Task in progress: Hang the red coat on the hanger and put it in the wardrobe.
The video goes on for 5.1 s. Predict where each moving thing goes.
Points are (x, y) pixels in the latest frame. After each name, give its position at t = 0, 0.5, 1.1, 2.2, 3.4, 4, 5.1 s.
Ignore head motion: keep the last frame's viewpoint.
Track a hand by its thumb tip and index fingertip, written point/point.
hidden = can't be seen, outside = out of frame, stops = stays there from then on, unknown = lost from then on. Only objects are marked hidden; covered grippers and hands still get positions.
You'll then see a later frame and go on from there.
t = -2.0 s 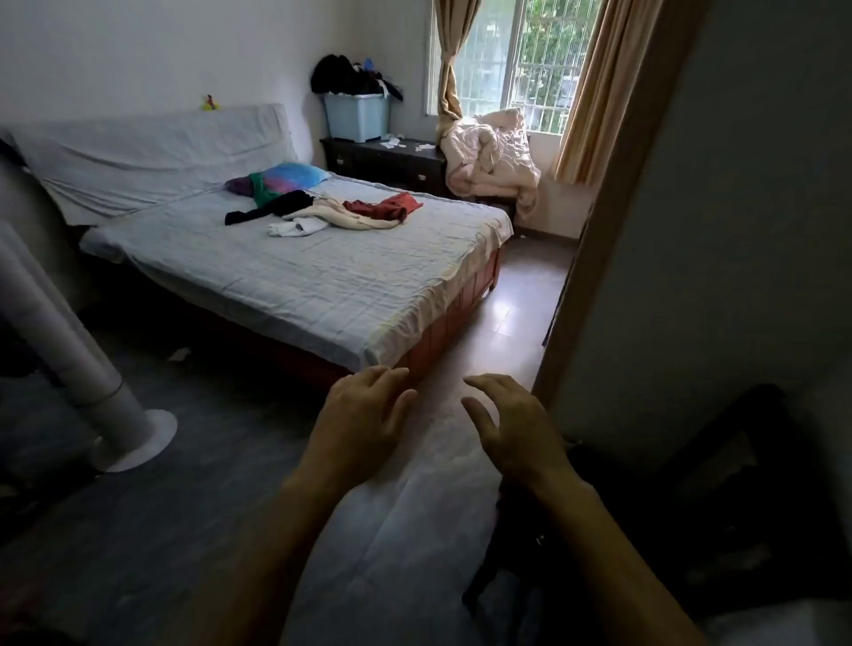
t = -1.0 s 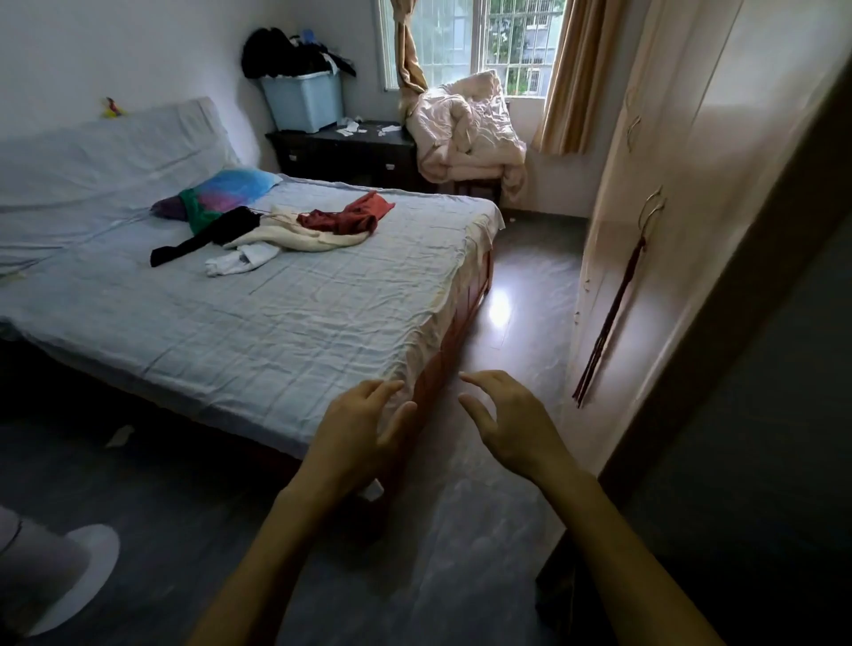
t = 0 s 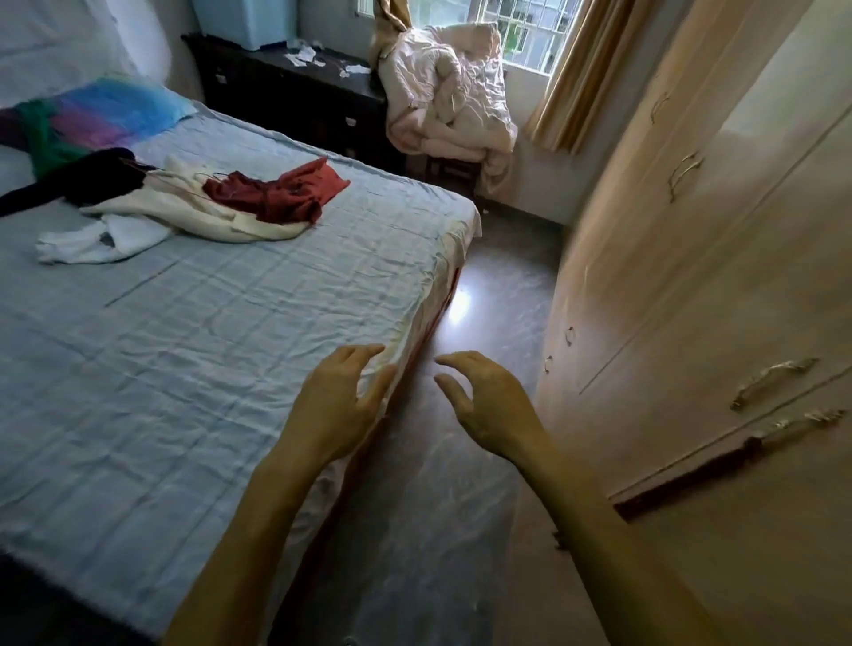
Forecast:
red coat with black marks: (280, 193) (280, 193) (280, 193) (280, 193) (280, 193) (292, 194) (292, 123)
purple wire hanger: hidden hidden hidden (256, 186) (256, 186) (249, 186) (236, 83)
left hand: (391, 365)/(384, 346) (441, 266)/(419, 263) (481, 191)/(458, 193) (426, 126)/(410, 129) (311, 151)/(305, 156) (269, 201)/(267, 216) (270, 61)/(271, 56)
right hand: (438, 373)/(435, 356) (470, 273)/(468, 267) (497, 196)/(493, 196) (429, 127)/(420, 129) (316, 156)/(309, 161) (260, 189)/(249, 183) (270, 69)/(276, 80)

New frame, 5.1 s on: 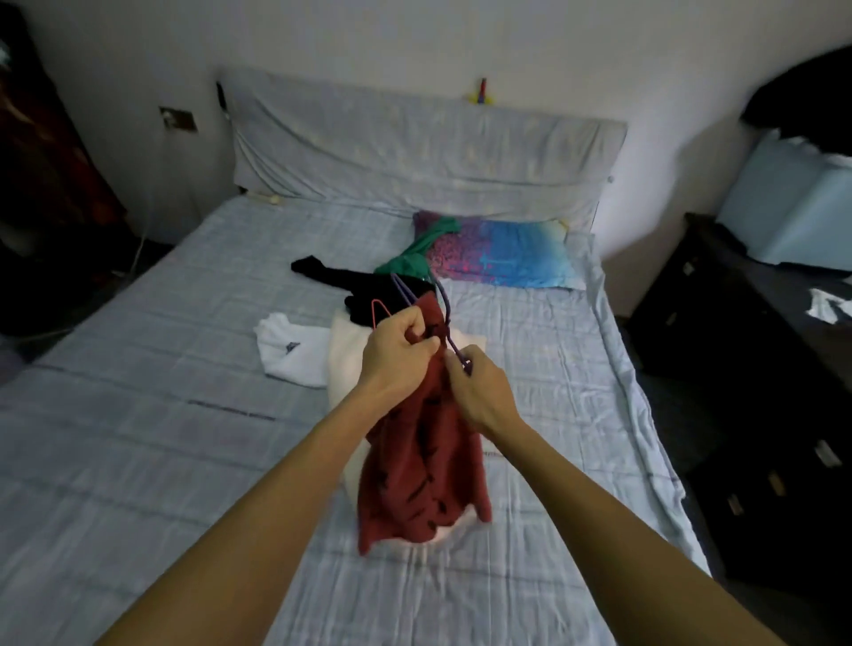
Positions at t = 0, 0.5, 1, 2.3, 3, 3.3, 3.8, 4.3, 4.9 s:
red coat with black marks: (423, 446) outside outside (418, 552) (396, 635) (389, 624) (400, 585) (412, 564) (402, 617)
purple wire hanger: (439, 317) (462, 341) (431, 437) (527, 376) (573, 431) (578, 469) (512, 468) (542, 462) (506, 436)
left hand: (436, 340)/(411, 340) (473, 306)/(461, 312) unknown
right hand: (447, 348)/(451, 369) (456, 332)/(479, 311) (266, 553)/(307, 556) (588, 382)/(562, 364) (695, 435)/(626, 459) (663, 465)/(624, 510) (569, 454)/(524, 499) (658, 442)/(586, 475) (646, 520)/(646, 477)

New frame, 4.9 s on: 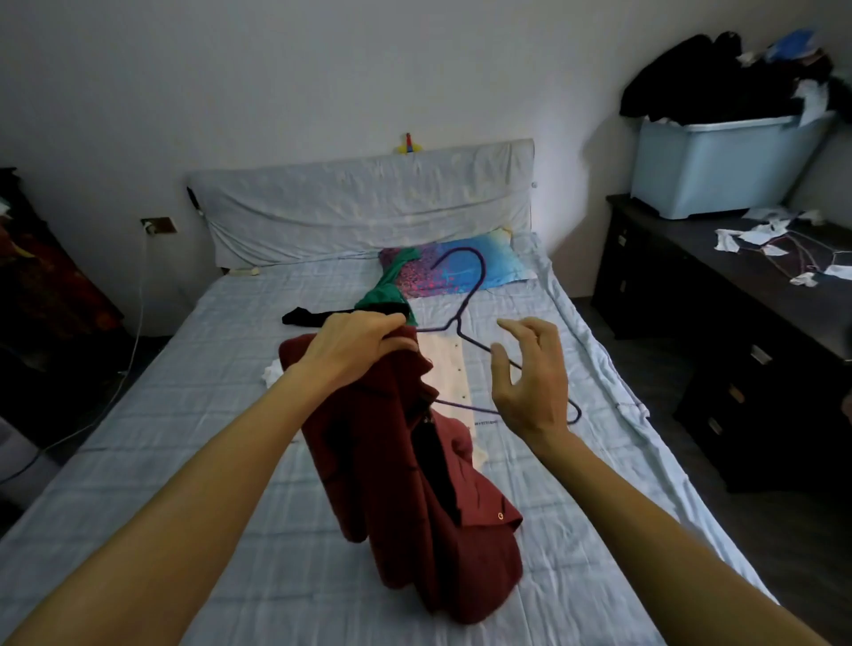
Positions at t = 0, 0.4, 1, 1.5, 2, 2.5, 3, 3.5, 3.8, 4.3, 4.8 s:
red coat with black marks: (406, 473) (390, 466) (397, 459) (421, 417) (433, 412) (430, 370) (454, 367) (477, 347) (455, 342) (428, 345) (436, 327)
purple wire hanger: (450, 360) (456, 333) (398, 338) (403, 326) (447, 282) (427, 226) (465, 196) (446, 184) (467, 169) (439, 166) (405, 130)
left hand: (421, 341)/(391, 334) (416, 318)/(386, 313) (354, 324)/(331, 320) (363, 315)/(342, 315) (426, 282)/(402, 286) (383, 217)/(367, 212) (404, 253)/(398, 236) (366, 181)/(362, 195) (389, 156)/(384, 173) (355, 150)/(354, 165) (320, 109)/(319, 126)
right hand: (496, 344)/(499, 330) (443, 446)/(446, 422) (526, 375)/(519, 363) (521, 288)/(521, 287) (469, 253)/(468, 260) (527, 222)/(516, 217) (575, 190)/(568, 204) (538, 183)/(524, 168) (506, 162)/(504, 140) (521, 156)/(522, 164) (545, 133)/(575, 97)

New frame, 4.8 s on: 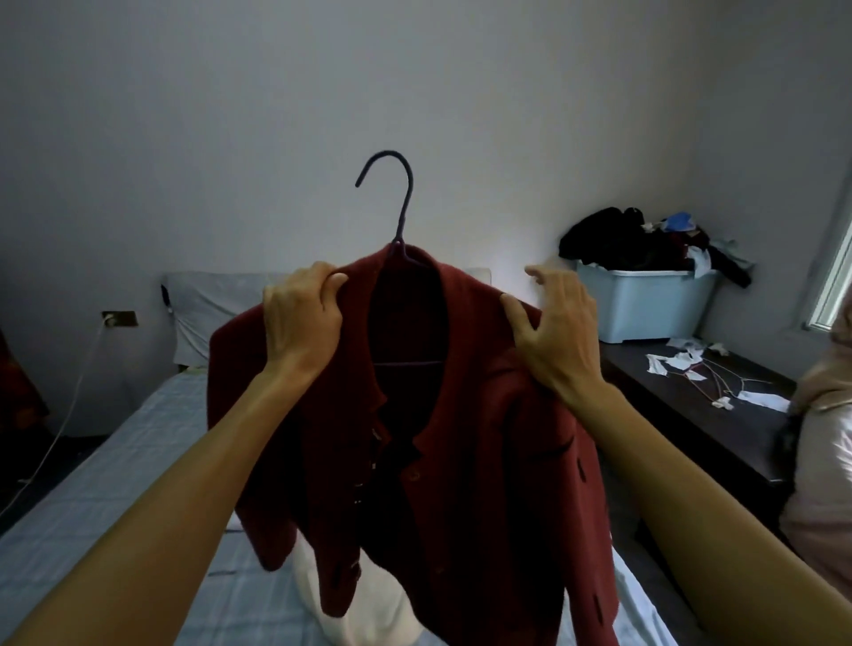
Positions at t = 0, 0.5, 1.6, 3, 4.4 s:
red coat with black marks: (419, 446) (385, 457) (426, 467) (488, 491) outside
purple wire hanger: (402, 286) (393, 305) (434, 317) (497, 339) outside
left hand: (340, 269)/(335, 278) (332, 295)/(327, 305) (377, 302)/(379, 311) (439, 331)/(432, 334) outside
right hand: (507, 299)/(527, 274) (563, 350)/(557, 348) (507, 312)/(503, 314) (569, 337)/(561, 334) unknown

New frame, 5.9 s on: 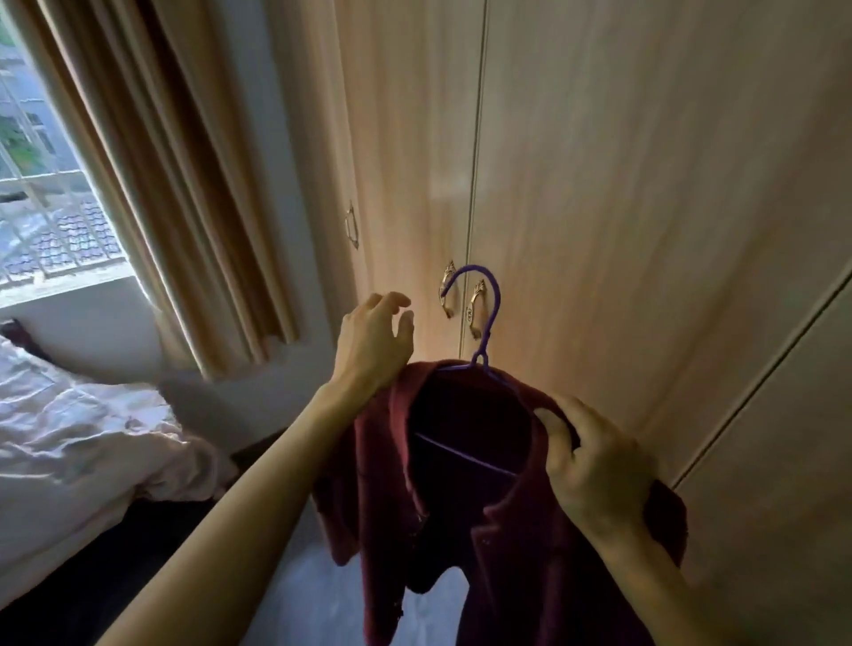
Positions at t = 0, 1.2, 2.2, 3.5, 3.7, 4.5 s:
red coat with black marks: (486, 513) (357, 407) (190, 426) (30, 370) (33, 365) (208, 348)
purple wire hanger: (475, 393) (404, 353) (242, 374) (89, 286) (92, 276) (255, 267)
wooden wardrobe door with brass handle: (410, 173) (422, 175) (391, 179) (315, 134) stops
wooden wardrobe door with brass handle: (632, 200) (632, 200) (632, 200) (632, 200) (632, 200) (628, 118)
left hand: (405, 310)/(408, 301) (439, 272)/(436, 279) (350, 306)/(348, 294) (148, 241)/(151, 233) (163, 231)/(174, 225) (379, 189)/(399, 168)
right hand: (545, 407)/(537, 400) (401, 382)/(433, 395) (217, 402)/(256, 418) (61, 303)/(87, 305) (59, 295)/(88, 296) (247, 288)/(279, 296)

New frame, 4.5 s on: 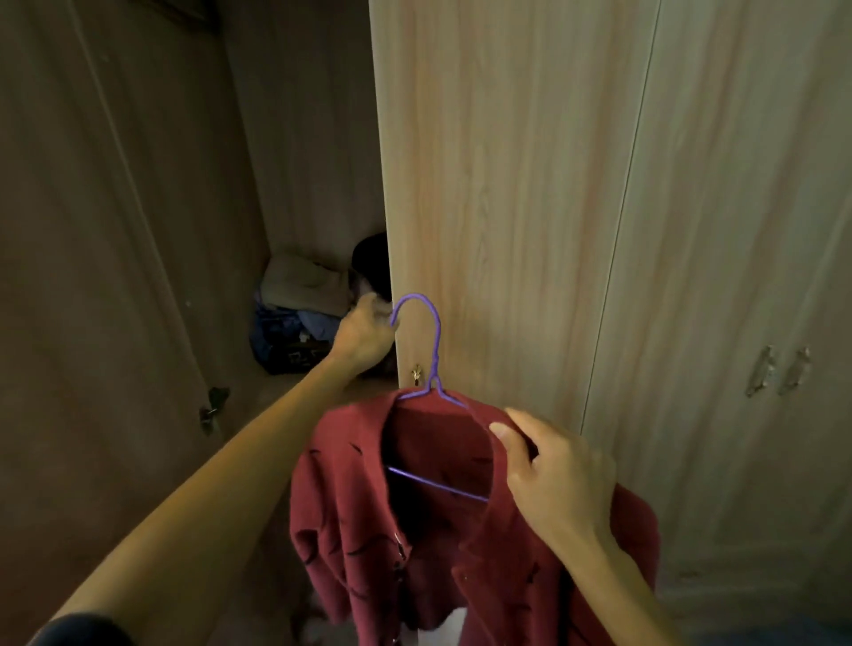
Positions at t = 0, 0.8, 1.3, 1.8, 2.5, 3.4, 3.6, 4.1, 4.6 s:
red coat with black marks: (466, 526) (397, 440) (429, 531) outside outside (524, 284) (423, 193) (434, 94) (495, 42)
purple wire hanger: (434, 420) (404, 364) (430, 418) (656, 594) outside (528, 44) outside outside outside
wooden wardrobe door with brass handle: (506, 226) (493, 193) (496, 195) (596, 176) (814, 90) outside stops
left hand: (399, 316)/(381, 297) (367, 227)/(401, 238) (386, 244)/(429, 256) (546, 278)/(563, 308) (778, 263)/(745, 309) (349, 6)/(378, 37) outside outside outside
right hand: (498, 420)/(505, 413) (450, 374)/(463, 373) (497, 434)/(505, 426) (808, 640)/(796, 597) outside outside outside outside outside

